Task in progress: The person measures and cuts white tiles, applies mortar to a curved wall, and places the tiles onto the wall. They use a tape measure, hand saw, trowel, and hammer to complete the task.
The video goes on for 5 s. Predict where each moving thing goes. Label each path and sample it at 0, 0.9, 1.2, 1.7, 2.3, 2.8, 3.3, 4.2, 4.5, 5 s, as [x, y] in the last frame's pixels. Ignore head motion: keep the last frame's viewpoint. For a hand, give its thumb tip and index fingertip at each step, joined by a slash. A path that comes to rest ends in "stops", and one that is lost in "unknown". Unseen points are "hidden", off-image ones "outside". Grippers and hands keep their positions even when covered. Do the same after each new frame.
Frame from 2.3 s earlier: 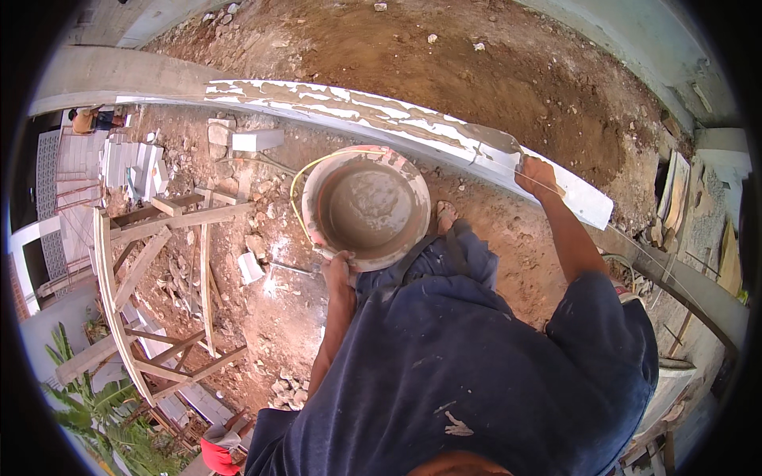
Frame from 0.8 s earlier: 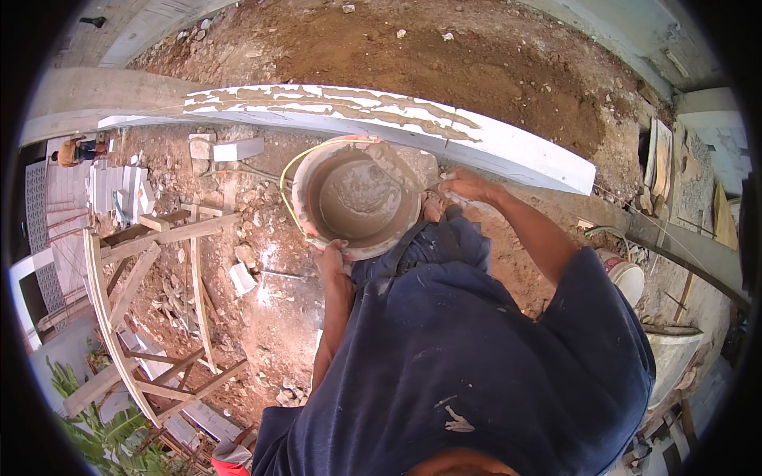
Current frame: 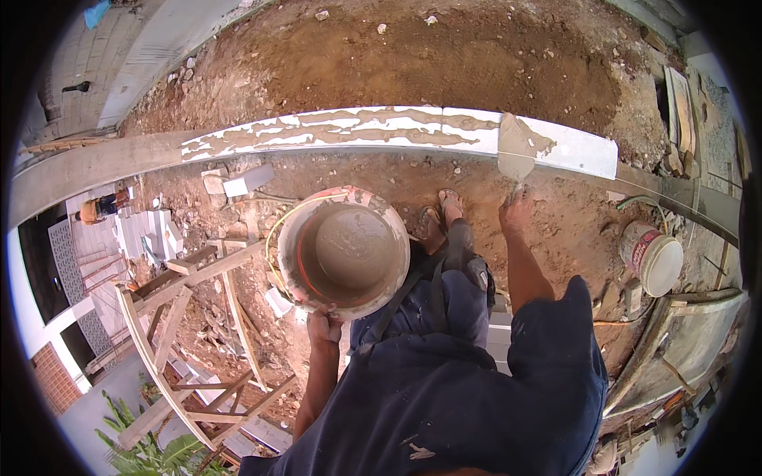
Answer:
mortar bucket with yellow handle: [343, 252] [391, 246] [390, 239] [403, 253] [413, 279] [429, 245] [436, 244] [448, 252] [437, 255] [423, 247]
trowel with wooden handle: [517, 162] [427, 233] [438, 229] [597, 149] [493, 201] [444, 233] [553, 200] [593, 150] [556, 147] [470, 194]
left hand: [332, 305]/[328, 294] [377, 292]/[375, 286] [380, 288]/[375, 283] [400, 304]/[398, 301] [397, 329]/[393, 325] [415, 295]/[409, 291] [424, 293]/[419, 288] [436, 303]/[433, 301] [430, 305]/[427, 303] [422, 294]/[417, 287]
right hand: [509, 197]/[524, 186] [442, 256]/[457, 249] [468, 248]/[479, 241] [610, 169]/[613, 161] [504, 229]/[514, 212] [467, 247]/[473, 241] [572, 221]/[573, 218] [608, 170]/[611, 158] [570, 166]/[576, 154] [504, 210]/[508, 195]

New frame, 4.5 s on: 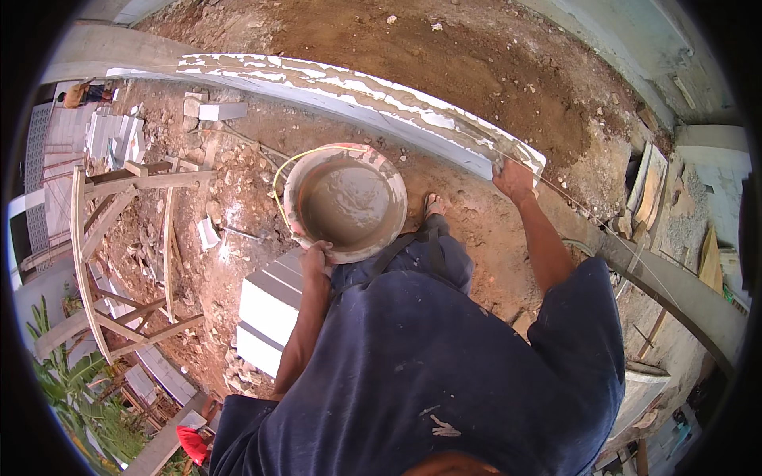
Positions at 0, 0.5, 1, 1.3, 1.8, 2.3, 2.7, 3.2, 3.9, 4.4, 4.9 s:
mortar bucket with yellow handle: [345, 202] [336, 191] [332, 178] [331, 183] [306, 184] [267, 170] [238, 166] [201, 167] [186, 150] [183, 157] [193, 189]
trowel with wooden handle: [486, 148] [384, 158] [409, 164] [483, 133] [329, 83] [270, 154] [242, 149] [207, 69] [191, 141] [174, 114] [178, 64]
left hand: [325, 245]/[324, 243] [321, 232]/[320, 226] [323, 213]/[321, 210] [325, 222]/[323, 220] [310, 224]/[307, 221] [273, 207]/[275, 206] [244, 197]/[247, 196] [210, 194]/[211, 194] [192, 171]/[192, 173] [187, 179]/[188, 181] [199, 210]/[200, 214]
right hand: [493, 166]/[504, 160] [414, 178]/[423, 168] [435, 173]/[441, 182] [501, 151]/[512, 153] [358, 93]/[368, 84] [301, 153]/[308, 144] [262, 142]/[272, 143] [220, 76]/[228, 73] [206, 133]/[213, 128] [191, 107]/[197, 108] [197, 64]/[205, 59]

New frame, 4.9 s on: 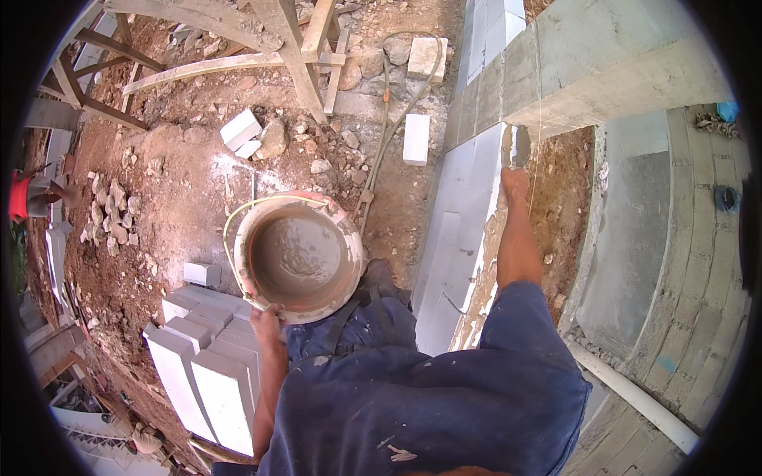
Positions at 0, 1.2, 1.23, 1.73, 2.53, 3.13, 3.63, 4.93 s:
mortar bucket with yellow handle: [299, 257] [280, 206] [278, 203] [224, 201] [226, 216] stops
trowel with wooden handle: [519, 152] [232, 189] stops
cut white concrete block: [417, 139] [417, 139] [417, 139] [417, 139] [412, 143] [288, 220] [263, 249] [236, 261]
left hand: [276, 305]/[270, 296] [271, 243]/[272, 241] [267, 239]/[268, 237] [225, 224]/[226, 225] [241, 238]/[243, 254] [324, 249]/[290, 240] [287, 276]/[258, 270] [253, 260]/[240, 284]
right hand: [504, 172]/[508, 177] [377, 204]/[388, 193] [390, 187]/[401, 182] [438, 230]/[446, 223] [412, 148]/[447, 134] [291, 220]/[306, 212] [265, 250]/[283, 244] [292, 235]/[297, 231]

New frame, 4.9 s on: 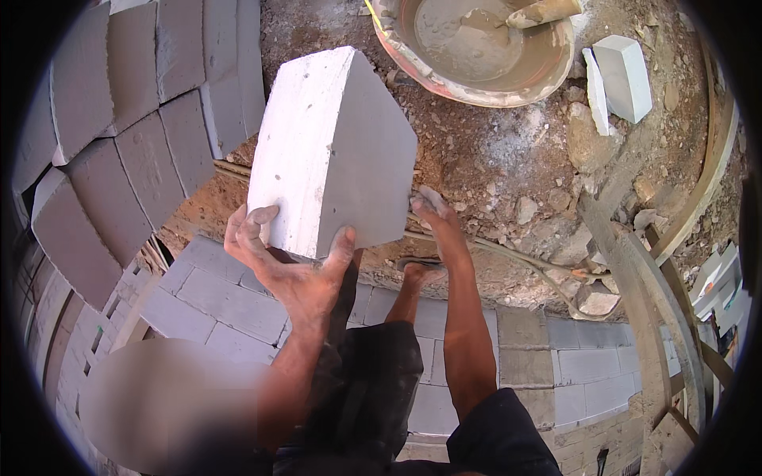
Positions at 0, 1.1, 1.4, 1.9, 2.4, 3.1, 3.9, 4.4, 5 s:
trowel with wooden handle: [512, 20] [507, 57] [531, 54] [461, 18] [398, 0] [441, 141] [424, 25] outside outside
cut white concrete block: [333, 152] [290, 87] [290, 88] [295, 72] [296, 64] [289, 61] [293, 70] [268, 96] [267, 108]
left hand: [351, 233]/[265, 207] [276, 138]/[201, 89] [275, 133]/[192, 97] [277, 135]/[206, 87] [273, 131]/[216, 85] [268, 124]/[211, 76] [266, 137]/[211, 91] [252, 153]/[209, 118] [255, 161]/[201, 125]
right hand: [416, 205]/[421, 192] [513, 64]/[529, 61] [565, 86]/[582, 86] [506, 69]/[506, 41] [444, 35]/[448, 11] [428, 200]/[429, 175] [466, 64]/[480, 51] [364, 1]/outside [561, 29]/outside

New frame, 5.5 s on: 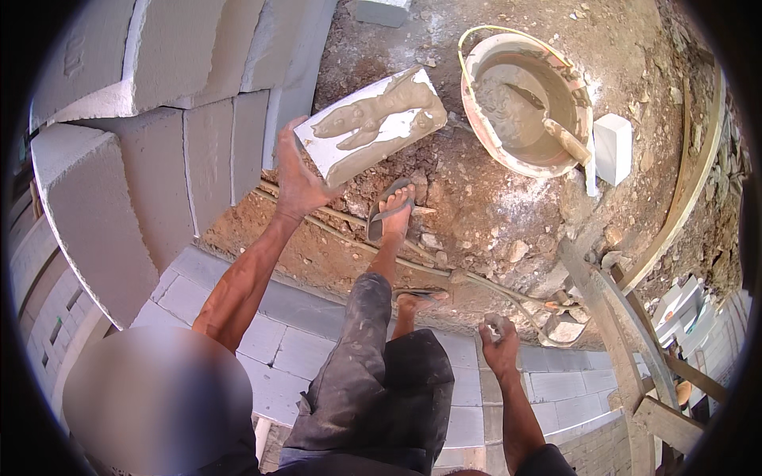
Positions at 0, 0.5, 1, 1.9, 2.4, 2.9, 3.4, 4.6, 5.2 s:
cut white concrete block: [370, 126] [400, 401] hidden outside [442, 469] [450, 466] [447, 464] outside hidden
left hand: [348, 174]/[304, 118] outside unknown
right hand: [481, 328]/[488, 319] [412, 413]/[466, 364] outside outside [440, 474]/[429, 475] [450, 468]/[434, 474] [451, 464]/[434, 472] [497, 454]/[504, 452] [507, 219]/[508, 218]

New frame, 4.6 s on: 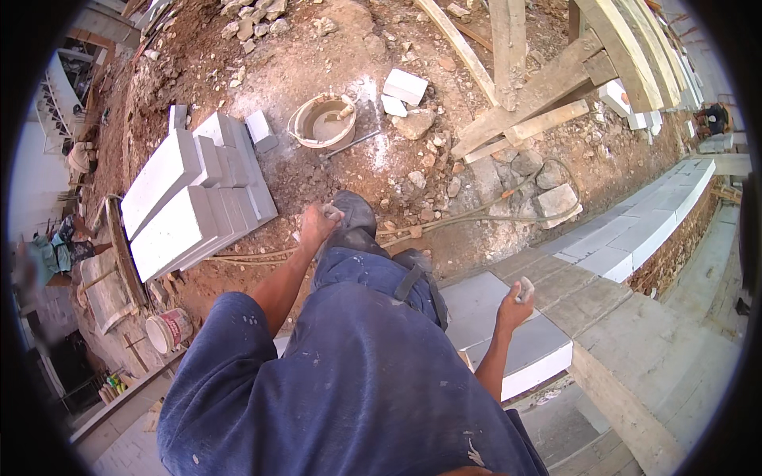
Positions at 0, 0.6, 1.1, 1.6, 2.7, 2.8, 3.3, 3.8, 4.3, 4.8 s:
cut white concrete block: [524, 355] hidden hidden hidden [524, 375] [523, 365] [519, 350] [518, 350] [524, 356] [524, 361]
metal-handled hatchet hammer: [352, 144] [352, 144] [360, 170] [370, 202] [476, 419] [472, 402] [491, 371] [480, 368] [456, 424] [495, 379]
left hand: [341, 215]/[337, 215] [335, 212]/[327, 204] [317, 193]/[313, 191] [310, 192]/[309, 185] [490, 378]/[513, 387] [493, 374]/[519, 374] [489, 363]/[515, 368] [490, 361]/[514, 370] [499, 367]/[526, 368] [492, 368]/[521, 371]
right hand: [514, 283]/[524, 279] [377, 169]/[379, 169] [370, 172]/[370, 168] [367, 228]/[374, 241] [454, 417]/[449, 412] [450, 403]/[444, 396] [468, 374]/[465, 368] [458, 375]/[452, 371] [431, 422]/[430, 418] [473, 380]/[474, 375]

